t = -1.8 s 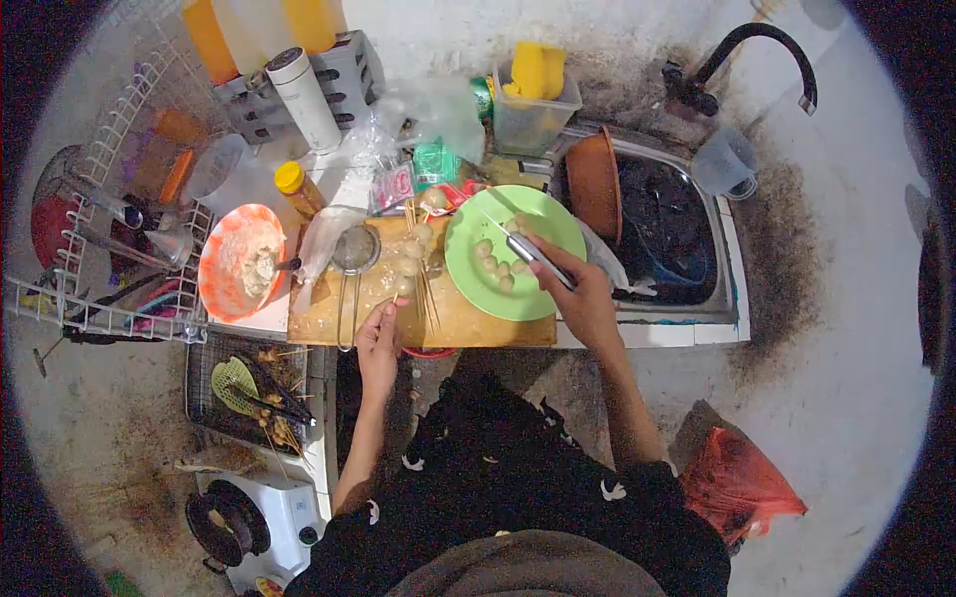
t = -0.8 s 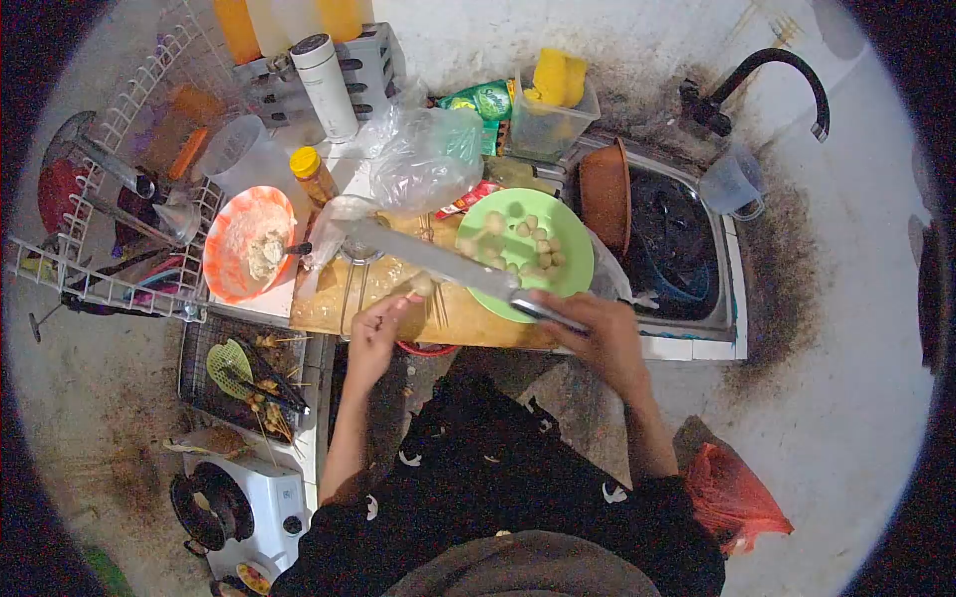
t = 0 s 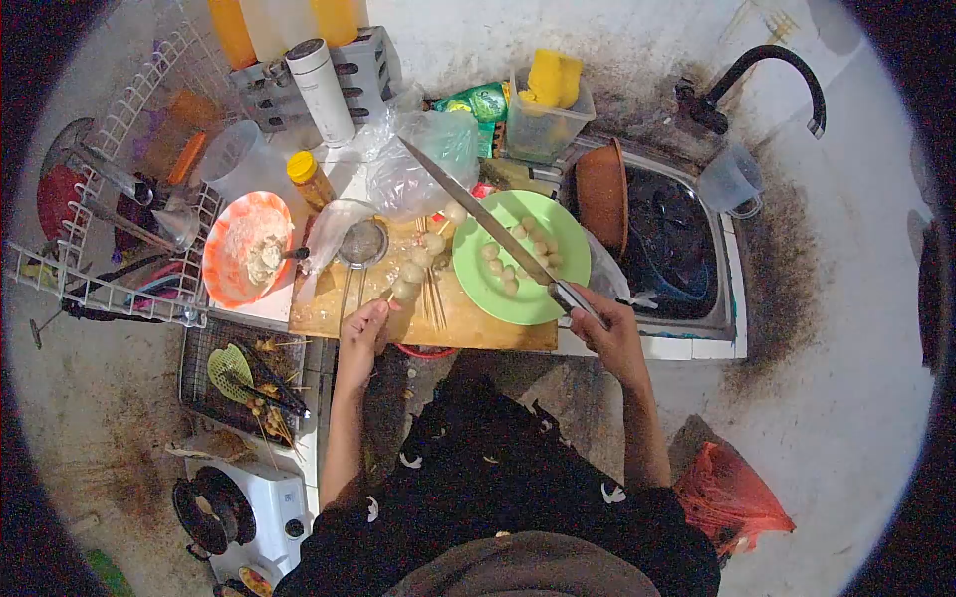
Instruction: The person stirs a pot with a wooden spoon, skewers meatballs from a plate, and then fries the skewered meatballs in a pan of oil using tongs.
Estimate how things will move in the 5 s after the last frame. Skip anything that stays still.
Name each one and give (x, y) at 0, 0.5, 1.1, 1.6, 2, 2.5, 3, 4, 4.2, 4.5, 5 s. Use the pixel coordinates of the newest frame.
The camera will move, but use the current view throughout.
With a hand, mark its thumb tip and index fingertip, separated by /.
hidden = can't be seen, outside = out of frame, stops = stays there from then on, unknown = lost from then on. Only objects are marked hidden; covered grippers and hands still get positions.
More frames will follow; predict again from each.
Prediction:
large kitchen knife: (508, 240) (507, 244) (510, 236) (509, 240) (508, 246) (508, 245) (507, 257) (507, 271) (544, 219) (438, 237) (401, 240)
skewer of pale meatballs: (423, 257) (421, 252) (422, 252) (422, 253) (420, 253) (420, 253) (419, 255) (422, 254) (392, 244) (370, 248) (423, 247)
left hand: (382, 303)/(398, 309) (382, 298)/(398, 303) (382, 300)/(399, 306) (380, 301)/(399, 306) (380, 301)/(398, 307) (379, 303)/(396, 309) (377, 305)/(392, 310) (384, 300)/(399, 304) (373, 301)/(386, 301) (358, 310)/(373, 305) (407, 312)/(422, 313)
right hand: (572, 309)/(567, 285) (569, 326)/(571, 292) (577, 321)/(578, 287) (576, 328)/(578, 292) (576, 331)/(580, 293) (577, 331)/(579, 298) (574, 339)/(574, 307) (571, 353)/(571, 318) (577, 326)/(580, 295) (477, 324)/(478, 281) (433, 311)/(434, 274)

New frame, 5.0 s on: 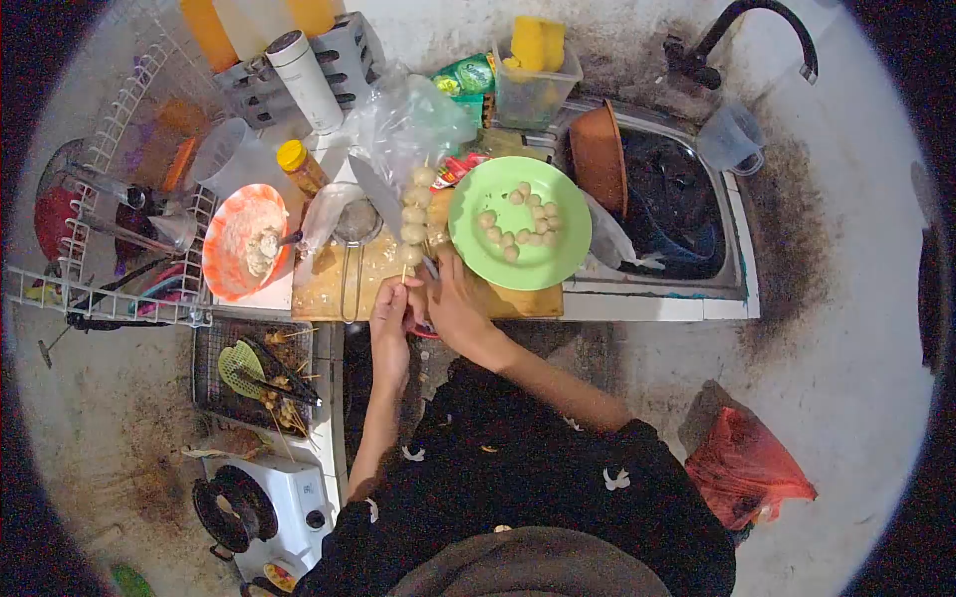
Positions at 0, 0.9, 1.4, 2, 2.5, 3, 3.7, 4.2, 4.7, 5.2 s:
skewer of pale meatballs: (414, 216) (597, 192) (578, 240) (569, 240) (565, 236) (558, 232) (566, 222) (560, 226) (483, 227) (316, 444)
single pale meatball: (487, 219) (487, 219) hidden hidden hidden hidden (512, 198) (502, 193) (440, 169) (267, 432)
left hand: (402, 283)/(418, 283) (481, 264)/(482, 240) (519, 242)/(523, 226) (516, 237)/(513, 229) (516, 237)/(512, 229) (517, 236)/(512, 228) (514, 201)/(517, 192) (500, 189)/(503, 179) (461, 261)/(435, 225) (409, 518)/(401, 503)
right hand: (432, 283)/(430, 245) (644, 250)/(632, 240) (649, 258)/(641, 249) (634, 260)/(624, 248) (634, 258)/(620, 240) (624, 247)/(611, 233) (631, 249)/(626, 241) (627, 262)/(620, 249) (530, 288)/(519, 281) (370, 505)/(362, 500)

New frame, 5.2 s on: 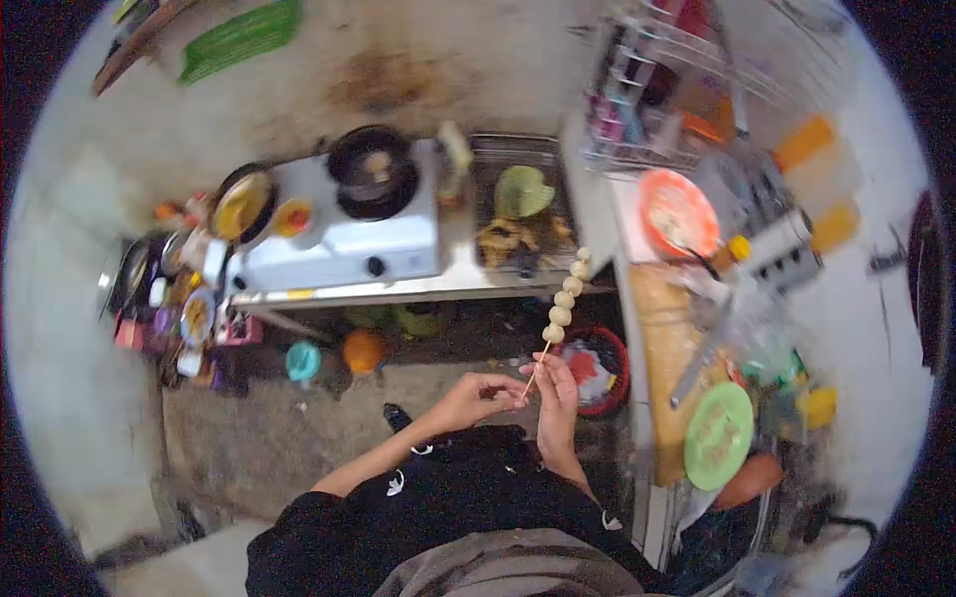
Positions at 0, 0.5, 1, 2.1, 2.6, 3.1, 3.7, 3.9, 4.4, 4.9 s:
skewer of pale meatballs: (565, 301) (301, 287) (290, 224) (288, 217) stops
single pale meatball: (584, 255) (297, 252) (287, 201) stops
black and steel tongs: (535, 239) (535, 239) (535, 239) (535, 239) (535, 239) (535, 239) (535, 239) (535, 239) (534, 226) (537, 193)
left hand: (518, 404)/(526, 392) (295, 375)/(302, 366) (279, 279)/(285, 274) (287, 269)/(290, 261) (237, 330)/(247, 323) (213, 316)/(224, 311) (231, 327)/(234, 314) (261, 337)/(268, 329) (280, 274)/(275, 275) (248, 244)/(258, 245)
right hand: (541, 367)/(536, 355) (290, 353)/(291, 343) (285, 272)/(287, 268) (242, 254)/(246, 250) (243, 236)/(247, 236) (240, 237)/(245, 239) (254, 230)/(262, 225) (392, 237)/(409, 228) (520, 258)/(550, 256) (524, 243)/(558, 234)

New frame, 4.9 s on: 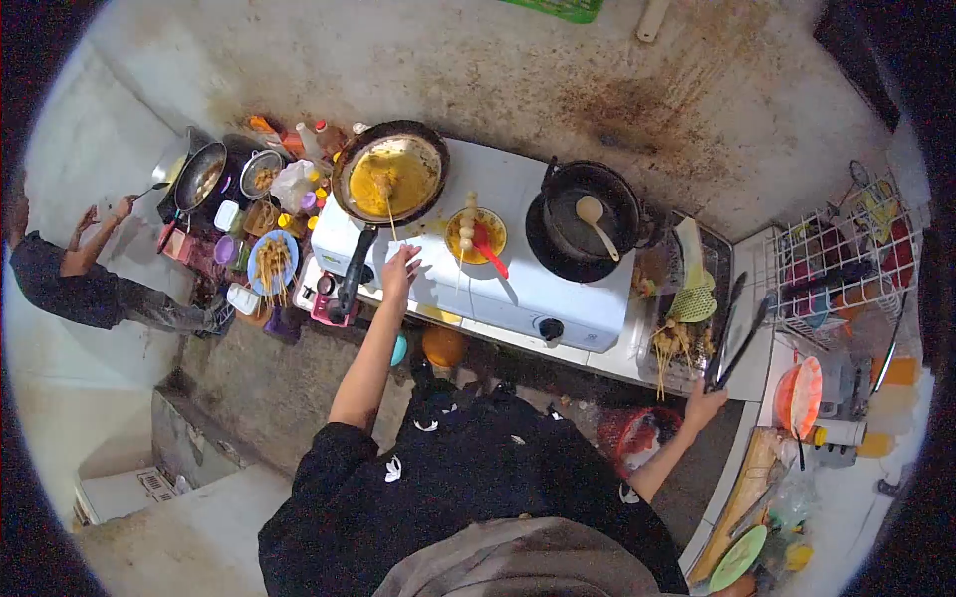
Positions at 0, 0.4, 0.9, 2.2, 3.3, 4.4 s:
egg-coated meatball skewer: (385, 187) (385, 187) (381, 187) (364, 191) (366, 199) (371, 194)
black and steel tongs: (732, 340) (632, 249) (406, 198) (393, 177) (407, 187) (392, 189)
left hand: (402, 245)/(412, 246) (392, 248)/(403, 255) (391, 232)/(403, 232) (344, 245)/(349, 243) stops
right hand: (702, 379)/(729, 383) (594, 331)/(617, 307) (426, 243)/(452, 243) (413, 209)/(435, 231) (422, 207)/(439, 224) (415, 218)/(434, 231)

